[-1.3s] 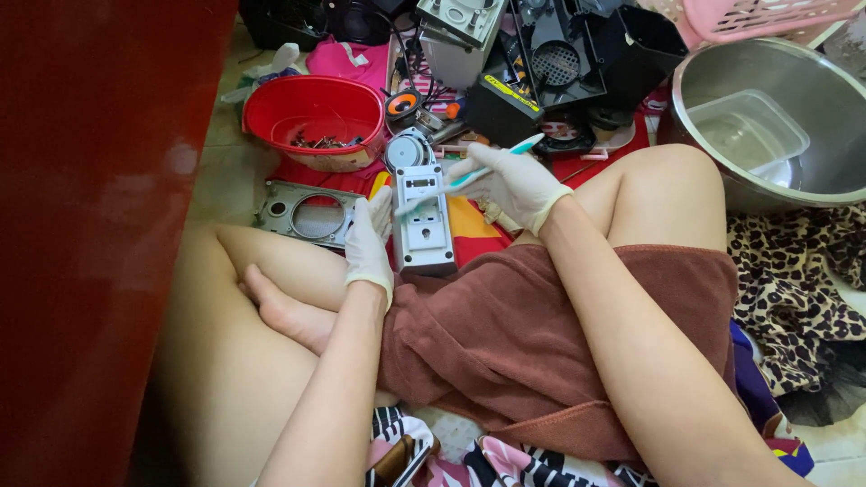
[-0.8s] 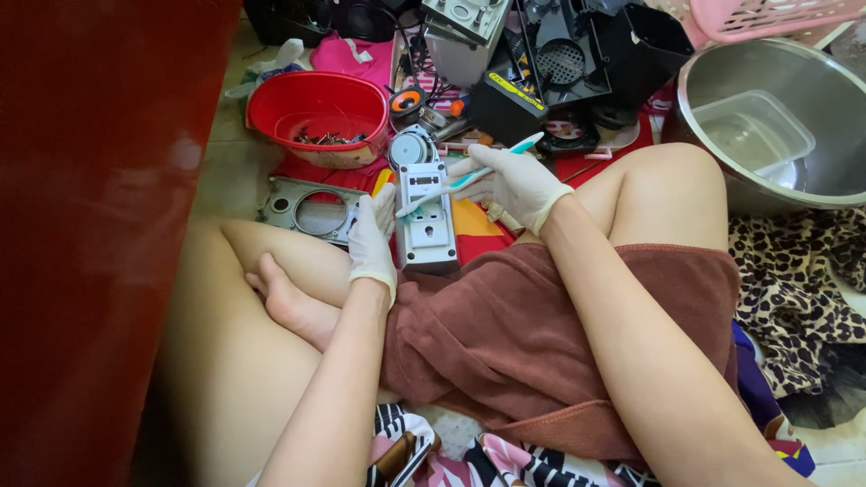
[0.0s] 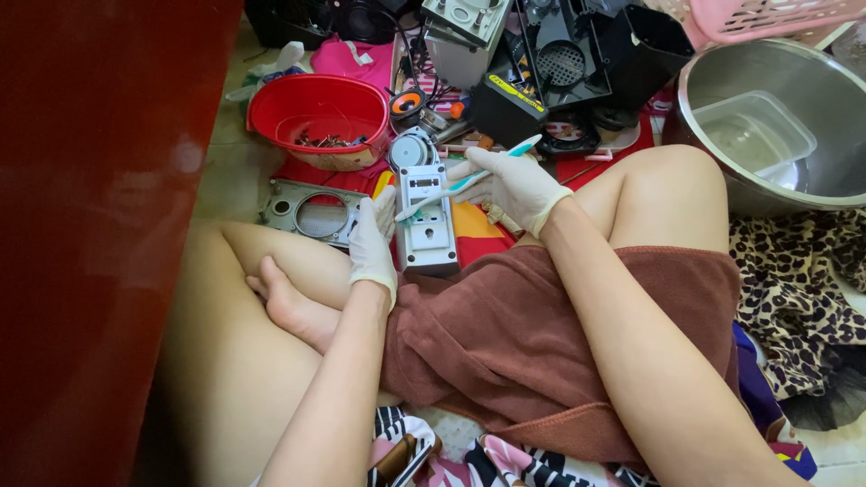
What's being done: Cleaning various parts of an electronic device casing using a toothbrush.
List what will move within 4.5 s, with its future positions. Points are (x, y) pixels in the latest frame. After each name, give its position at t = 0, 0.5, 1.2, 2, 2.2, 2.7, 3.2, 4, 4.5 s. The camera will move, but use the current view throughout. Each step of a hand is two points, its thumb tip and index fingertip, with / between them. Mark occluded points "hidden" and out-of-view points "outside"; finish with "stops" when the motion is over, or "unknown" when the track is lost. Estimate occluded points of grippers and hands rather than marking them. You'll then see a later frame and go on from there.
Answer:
right hand: (460, 147)/(458, 161) (463, 147)/(453, 168) (478, 133)/(466, 148) (476, 138)/(464, 155) (467, 145)/(455, 162) (470, 144)/(457, 160) (463, 148)/(452, 169) (463, 149)/(452, 169) (469, 141)/(458, 160)

